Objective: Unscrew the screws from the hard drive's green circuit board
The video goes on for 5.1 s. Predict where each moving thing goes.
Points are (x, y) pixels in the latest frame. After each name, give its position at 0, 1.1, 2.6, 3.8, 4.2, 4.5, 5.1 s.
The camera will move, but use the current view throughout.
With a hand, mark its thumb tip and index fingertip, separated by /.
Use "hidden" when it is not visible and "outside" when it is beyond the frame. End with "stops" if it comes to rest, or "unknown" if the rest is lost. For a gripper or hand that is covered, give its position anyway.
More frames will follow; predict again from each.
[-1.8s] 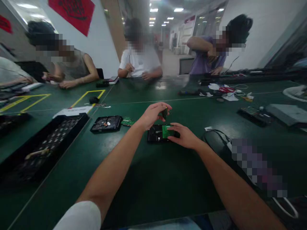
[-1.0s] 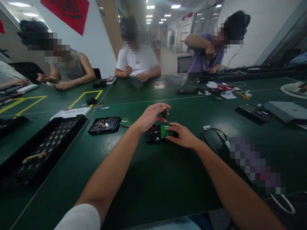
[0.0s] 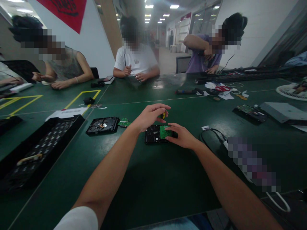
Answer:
left hand: (167, 109)/(171, 109) (168, 117)/(168, 115) (165, 118)/(168, 109) (167, 117)/(168, 111) (166, 118)/(168, 109) (163, 118)/(170, 109) (163, 118)/(170, 108)

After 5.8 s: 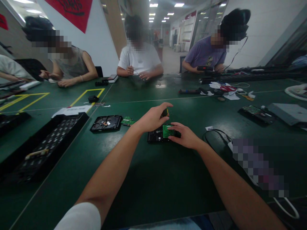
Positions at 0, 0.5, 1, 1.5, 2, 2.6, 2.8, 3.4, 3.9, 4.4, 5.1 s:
yellow and black screwdriver: (166, 113) (165, 113) (162, 109) stops
left hand: (167, 117)/(173, 106) (168, 117)/(173, 105) (164, 113)/(169, 101) stops
right hand: (170, 137)/(168, 129) (172, 129)/(171, 122) (173, 113)/(173, 112) (167, 117)/(168, 117) (164, 123)/(164, 125) (164, 124)/(164, 126) (165, 124)/(164, 126) (165, 124)/(164, 126) (166, 125)/(163, 126) (166, 126)/(162, 126) (175, 123)/(174, 120)

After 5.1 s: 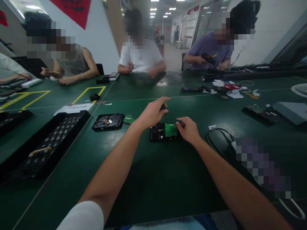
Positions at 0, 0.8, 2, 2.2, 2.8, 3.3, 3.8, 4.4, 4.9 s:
left hand: (166, 110)/(171, 100) (167, 112)/(171, 101) (168, 113)/(168, 102) (170, 113)/(168, 105) (168, 110)/(172, 102) (165, 103)/(172, 99) (172, 105)/(173, 103) (171, 102)/(172, 105) (171, 104)/(171, 105)
right hand: (178, 122)/(176, 119) (180, 120)/(177, 120) (180, 121)/(178, 120) (180, 121)/(177, 120) (179, 121)/(177, 120) (175, 124)/(174, 121) (174, 124)/(173, 122) (167, 145)/(167, 118) (172, 145)/(169, 118)

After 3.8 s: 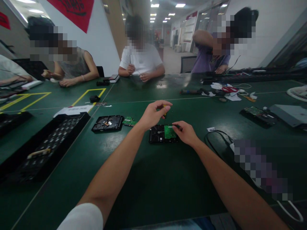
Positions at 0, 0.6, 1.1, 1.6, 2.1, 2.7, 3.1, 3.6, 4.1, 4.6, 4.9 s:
hard drive with green circuit board: (164, 134) (163, 134) (164, 136) (164, 139) stops
left hand: (171, 108)/(172, 106) (170, 105)/(171, 107) (170, 107)/(170, 107) (170, 109)/(173, 110) (173, 114)/(167, 111) (167, 106)/(166, 111) (169, 105)/(171, 110) (171, 108)/(167, 108) (170, 106)/(168, 109) (174, 110)/(168, 111) (172, 106)/(165, 108)
right hand: (174, 126)/(172, 125) (166, 147)/(166, 121) (171, 147)/(168, 120) (171, 134)/(169, 123) (171, 129)/(170, 124) (170, 132)/(168, 126) stops

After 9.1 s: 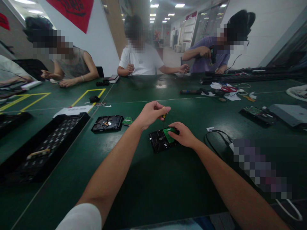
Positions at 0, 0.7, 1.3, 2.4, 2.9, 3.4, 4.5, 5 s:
left hand: (171, 108)/(164, 110) (170, 106)/(167, 109) (170, 108)/(169, 109) (167, 105)/(171, 111) (173, 110)/(171, 114) (166, 105)/(169, 109) (172, 109)/(165, 110) (170, 106)/(172, 109)

